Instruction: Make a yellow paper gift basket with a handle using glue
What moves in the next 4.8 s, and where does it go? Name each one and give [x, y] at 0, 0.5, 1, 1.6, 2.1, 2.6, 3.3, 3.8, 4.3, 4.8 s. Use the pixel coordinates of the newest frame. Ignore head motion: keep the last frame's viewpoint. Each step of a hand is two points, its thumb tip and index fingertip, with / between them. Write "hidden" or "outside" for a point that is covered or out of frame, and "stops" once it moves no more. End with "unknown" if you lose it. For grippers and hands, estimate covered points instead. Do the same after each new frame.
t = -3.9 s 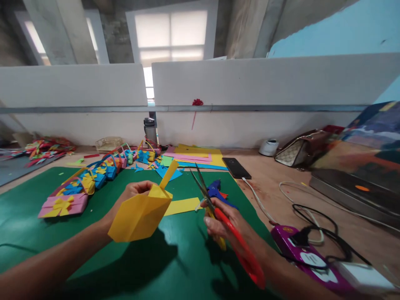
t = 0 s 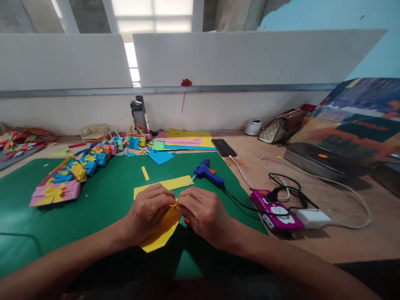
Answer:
yellow folded paper basket: [161, 227] [161, 229] [162, 227] [162, 226] [163, 227] [161, 236] [161, 237] [163, 239] [161, 239] [164, 239]
left hand: [172, 201]/[178, 207] [173, 201]/[177, 206] [173, 204]/[176, 206] [172, 205]/[177, 206] [172, 205]/[178, 206] [171, 208]/[179, 199] [176, 219]/[185, 216] [174, 224]/[183, 222] [173, 223]/[180, 219] [178, 226]/[181, 223]
right hand: [180, 204]/[178, 211] [182, 203]/[180, 208] [185, 213]/[179, 210] [184, 213]/[181, 213] [185, 210]/[181, 210] [188, 204]/[184, 209] [187, 203]/[187, 211] [187, 209]/[186, 216] [191, 209]/[185, 216] [189, 207]/[183, 211]

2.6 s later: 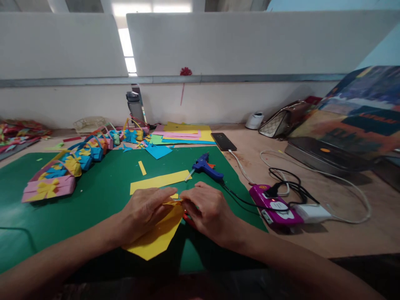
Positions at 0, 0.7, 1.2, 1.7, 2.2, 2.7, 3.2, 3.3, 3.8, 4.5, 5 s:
yellow folded paper basket: [156, 232] [157, 234] [158, 236] [156, 236] [159, 237] [159, 239] [159, 241] [159, 241] [157, 239] [159, 243] [163, 238]
left hand: [168, 204]/[176, 194] [172, 215]/[182, 212] [170, 220]/[180, 218] [169, 220]/[177, 215] [174, 222]/[178, 219] [174, 221]/[176, 221] [174, 228]/[180, 223] [174, 229]/[179, 223] [172, 227]/[179, 216] [171, 223]/[183, 217] [171, 214]/[181, 211]
right hand: [185, 200]/[181, 205] [184, 199]/[184, 207] [184, 205]/[183, 213] [188, 206]/[181, 212] [186, 204]/[180, 207] [187, 208]/[175, 204] [185, 210]/[183, 216] [185, 209]/[184, 218] [186, 212]/[177, 215] stops

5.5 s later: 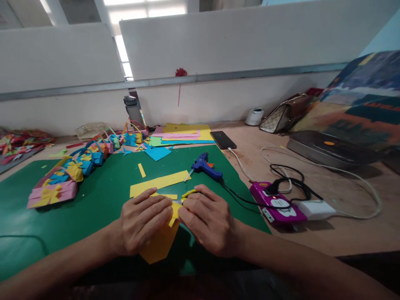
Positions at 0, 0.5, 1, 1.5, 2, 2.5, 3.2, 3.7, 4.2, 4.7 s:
yellow folded paper basket: [159, 235] [161, 242] [162, 242] [162, 241] [162, 239] [161, 238] [159, 218] [157, 212] [158, 217] [160, 234]
left hand: [162, 223]/[172, 214] [163, 223]/[175, 215] [164, 223]/[175, 214] [163, 225]/[175, 214] [162, 225]/[174, 213] [163, 224]/[174, 212] [149, 191]/[158, 185] [135, 187]/[144, 186] [148, 190]/[157, 186] [168, 212]/[176, 206]
right hand: [186, 214]/[177, 213] [193, 228]/[180, 219] [194, 226]/[180, 215] [192, 228]/[178, 219] [190, 228]/[176, 218] [192, 222]/[179, 212] [193, 226]/[180, 216] [196, 223]/[181, 212] [194, 223]/[179, 212] [187, 222]/[178, 218]

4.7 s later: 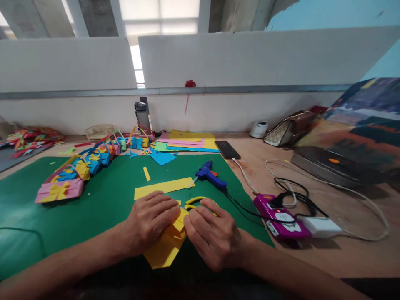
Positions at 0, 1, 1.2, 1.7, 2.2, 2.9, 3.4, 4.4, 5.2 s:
yellow folded paper basket: [166, 238] [167, 237] [165, 240] [163, 245] [164, 246] [163, 243] [165, 236] [157, 213] [150, 214]
blue hot glue gun: [209, 175] [209, 175] [209, 175] [209, 175] [209, 175] [209, 175] [209, 175] [206, 172] [218, 156]
left hand: [174, 217]/[182, 212] [172, 218]/[182, 212] [171, 220]/[174, 226] [170, 216]/[180, 217] [173, 214]/[184, 214] [173, 214]/[180, 215] [174, 212]/[179, 214] [163, 192]/[171, 192] [158, 189]/[165, 190]
right hand: [193, 229]/[184, 224] [188, 213]/[184, 216] [189, 214]/[186, 219] [188, 212]/[187, 219] [193, 213]/[185, 215] [193, 216]/[183, 218] [190, 207]/[185, 214] [210, 179]/[211, 175] [206, 166]/[207, 164]

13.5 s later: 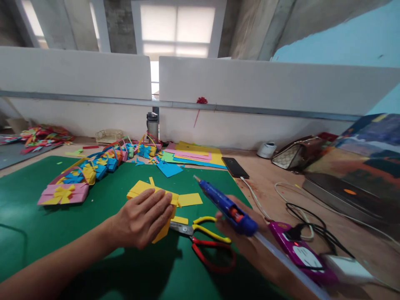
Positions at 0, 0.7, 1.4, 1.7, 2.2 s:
yellow folded paper basket: [151, 207] [161, 243] [170, 249] [169, 249] [168, 246]
blue hot glue gun: [227, 209] [210, 181] [217, 189] stops
left hand: [161, 219]/[172, 209] [165, 219]/[176, 220] [177, 226]/[186, 225] [178, 225]/[188, 226] [176, 220]/[182, 223]
right hand: [217, 216]/[212, 202] [216, 191]/[211, 178] [195, 218]/[191, 218] [193, 220]/[187, 221] [192, 218]/[187, 217]

